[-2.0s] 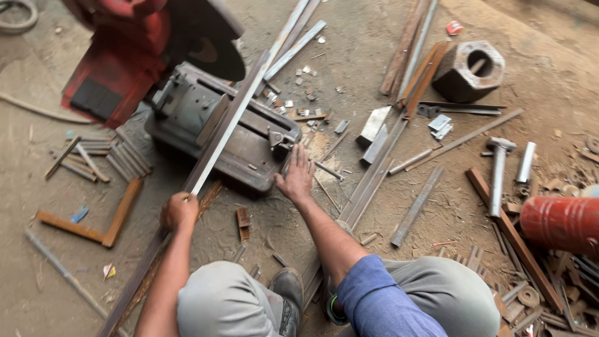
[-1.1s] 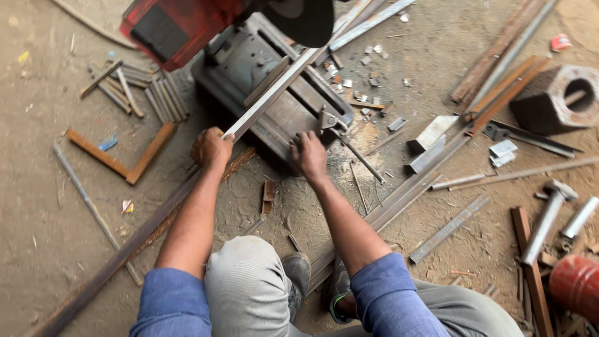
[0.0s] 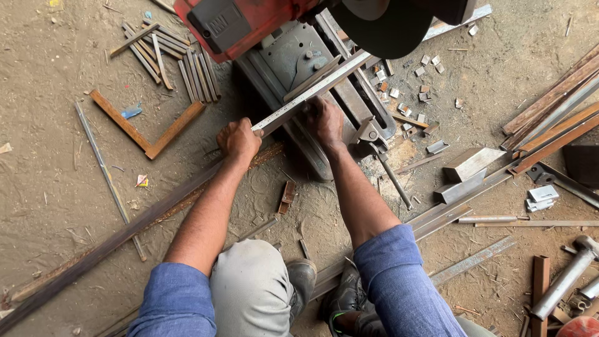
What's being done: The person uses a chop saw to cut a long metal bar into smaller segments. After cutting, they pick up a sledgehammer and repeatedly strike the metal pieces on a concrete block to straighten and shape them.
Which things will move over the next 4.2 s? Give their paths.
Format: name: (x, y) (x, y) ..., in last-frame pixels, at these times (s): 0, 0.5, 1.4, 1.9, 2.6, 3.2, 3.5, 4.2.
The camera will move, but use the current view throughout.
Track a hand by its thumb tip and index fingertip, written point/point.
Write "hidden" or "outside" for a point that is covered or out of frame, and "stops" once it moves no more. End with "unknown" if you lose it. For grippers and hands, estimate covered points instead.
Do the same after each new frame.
white tape measure: (249, 130) (254, 130) (276, 112) (339, 147) (304, 183) (327, 182) stops
long dark angle iron bar: (183, 192) (198, 185) (347, 109) (347, 109) (347, 109) (303, 102) (240, 131) (175, 182)
red chop saw: (276, 23) (276, 23) (276, 23) (276, 23) (276, 23) (276, 23) outside hidden
left hand: (260, 131)/(250, 132) (266, 132)/(255, 131) (307, 128)/(295, 122) (380, 155)/(366, 149) (348, 159)/(348, 150) (282, 122)/(269, 104) (225, 141)/(220, 133) (236, 134)/(224, 131)
right hand: (311, 112)/(308, 101) (319, 116)/(319, 119) (375, 161)/(402, 155) (383, 167)/(365, 168) (315, 207)/(326, 191) (384, 118)/(421, 88) outside unknown

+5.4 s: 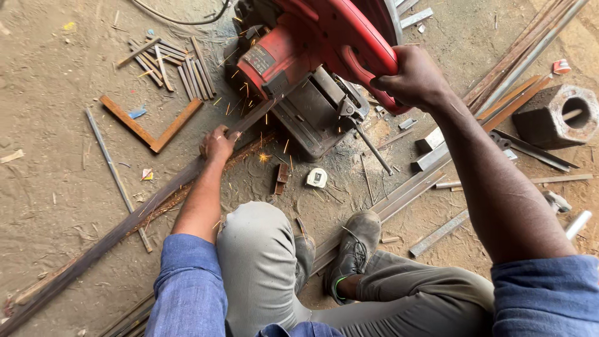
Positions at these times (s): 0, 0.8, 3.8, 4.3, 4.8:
long dark angle iron bar: (168, 190) (135, 217) (167, 161) stops
red chop saw: (314, 51) (324, 38) (254, 4) outside outside
short grey angle iron piece: hidden hidden (379, 24) (379, 24) outside
left hand: (239, 134)/(227, 128) (236, 132)/(231, 127) (164, 109)/(131, 83) outside outside
right hand: (376, 85)/(380, 69) (392, 87)/(392, 71) unknown

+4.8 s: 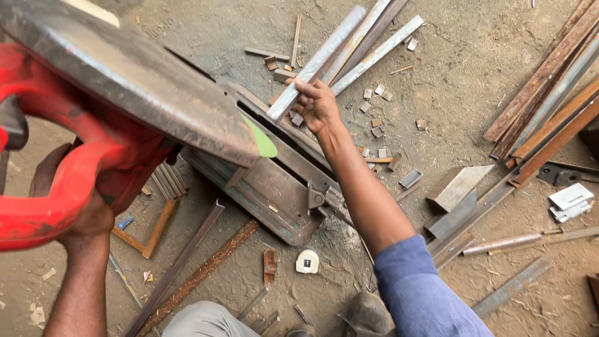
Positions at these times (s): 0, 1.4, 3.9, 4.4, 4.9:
red chop saw: (117, 131) (268, 152) hidden (137, 124) (120, 109)
short grey angle iron piece: (316, 63) (491, 262) (464, 167) (403, 95) (403, 95)
short silvery angle iron piece: (376, 56) (376, 56) (376, 56) (379, 77) (378, 92)
right hand: (299, 83)/(299, 77) (451, 285)/(473, 271) (440, 176)/(449, 166) (354, 62)/(383, 55) (328, 80)/(332, 76)

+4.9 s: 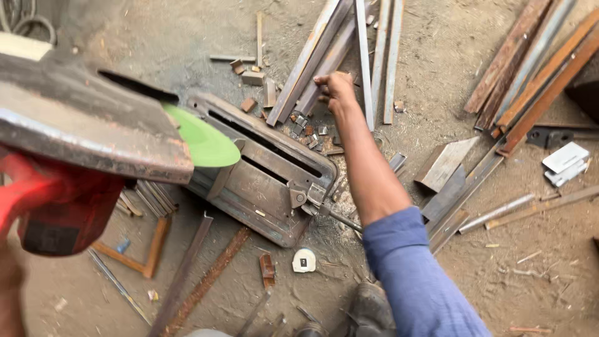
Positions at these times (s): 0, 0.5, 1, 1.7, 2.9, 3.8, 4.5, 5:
red chop saw: (84, 164) (91, 152) (100, 179) (167, 119) (256, 138) stops
short grey angle iron piece: (328, 62) (275, 58) (282, 80) (447, 126) (439, 35) (439, 35) outside outside
left hand: (43, 203)/(41, 199) (65, 208)/(62, 199) (113, 216)/(110, 205) (195, 296)/(189, 276) (399, 305)/(394, 293) (473, 76)/(460, 70) (589, 108)/(588, 97) outside
right hand: (318, 74)/(322, 68) (260, 79)/(265, 62) (267, 112)/(270, 89) (448, 208)/(453, 180) outside outside (596, 265)/outside (597, 265)/outside

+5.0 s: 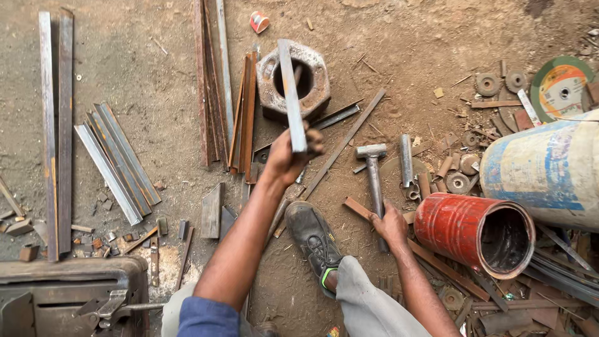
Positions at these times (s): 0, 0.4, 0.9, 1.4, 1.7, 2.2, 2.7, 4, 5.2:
steel sledgehammer: (375, 190) (376, 186) (361, 166) (377, 68) (351, 79) (337, 122) (338, 133) (343, 92) (345, 109)
short grey angle iron piece: (291, 95) (298, 72) (292, 96) (297, 88) (287, 94) (293, 94) (292, 77) (290, 88) (306, 85)
left hand: (296, 123)/(308, 127) (303, 87)/(323, 89) (290, 133)/(298, 139) (292, 127)/(298, 137) (286, 129)/(291, 140) (284, 103)/(311, 114) (279, 82)/(315, 86) (280, 122)/(286, 145) (299, 95)/(329, 95)
right hand: (372, 217)/(384, 203) (373, 208)/(376, 198) (363, 193)/(358, 194) (371, 108)/(362, 105) (363, 130)/(365, 126) (350, 153)/(359, 151) (349, 154)/(358, 151) (357, 127)/(366, 128) (351, 143)/(359, 148)

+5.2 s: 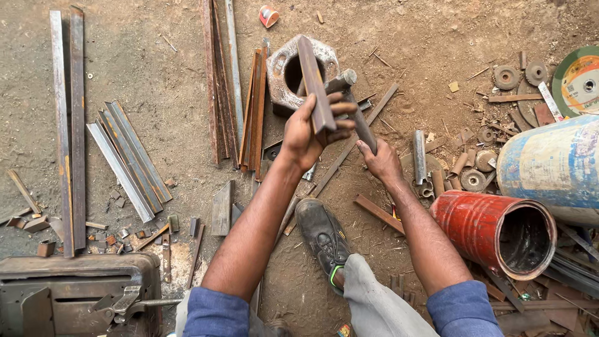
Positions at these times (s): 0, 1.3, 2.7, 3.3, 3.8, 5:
steel sledgehammer: (356, 110) (364, 64) (359, 117) stops
short grey angle iron piece: (314, 84) (307, 91) (166, 107) stops
short grey angle iron piece: (142, 152) (142, 152) (133, 153) (284, 92) (320, 99) (305, 86)
left hand: (308, 96)/(339, 95) (294, 129)/(283, 128) (168, 180)/(162, 179) (285, 141)/(284, 143) (319, 123)/(348, 122) (292, 108)/(314, 111)
right hand: (361, 142)/(369, 146) (363, 105)/(364, 99) (366, 145)/(377, 151) (363, 151)/(370, 159) stops

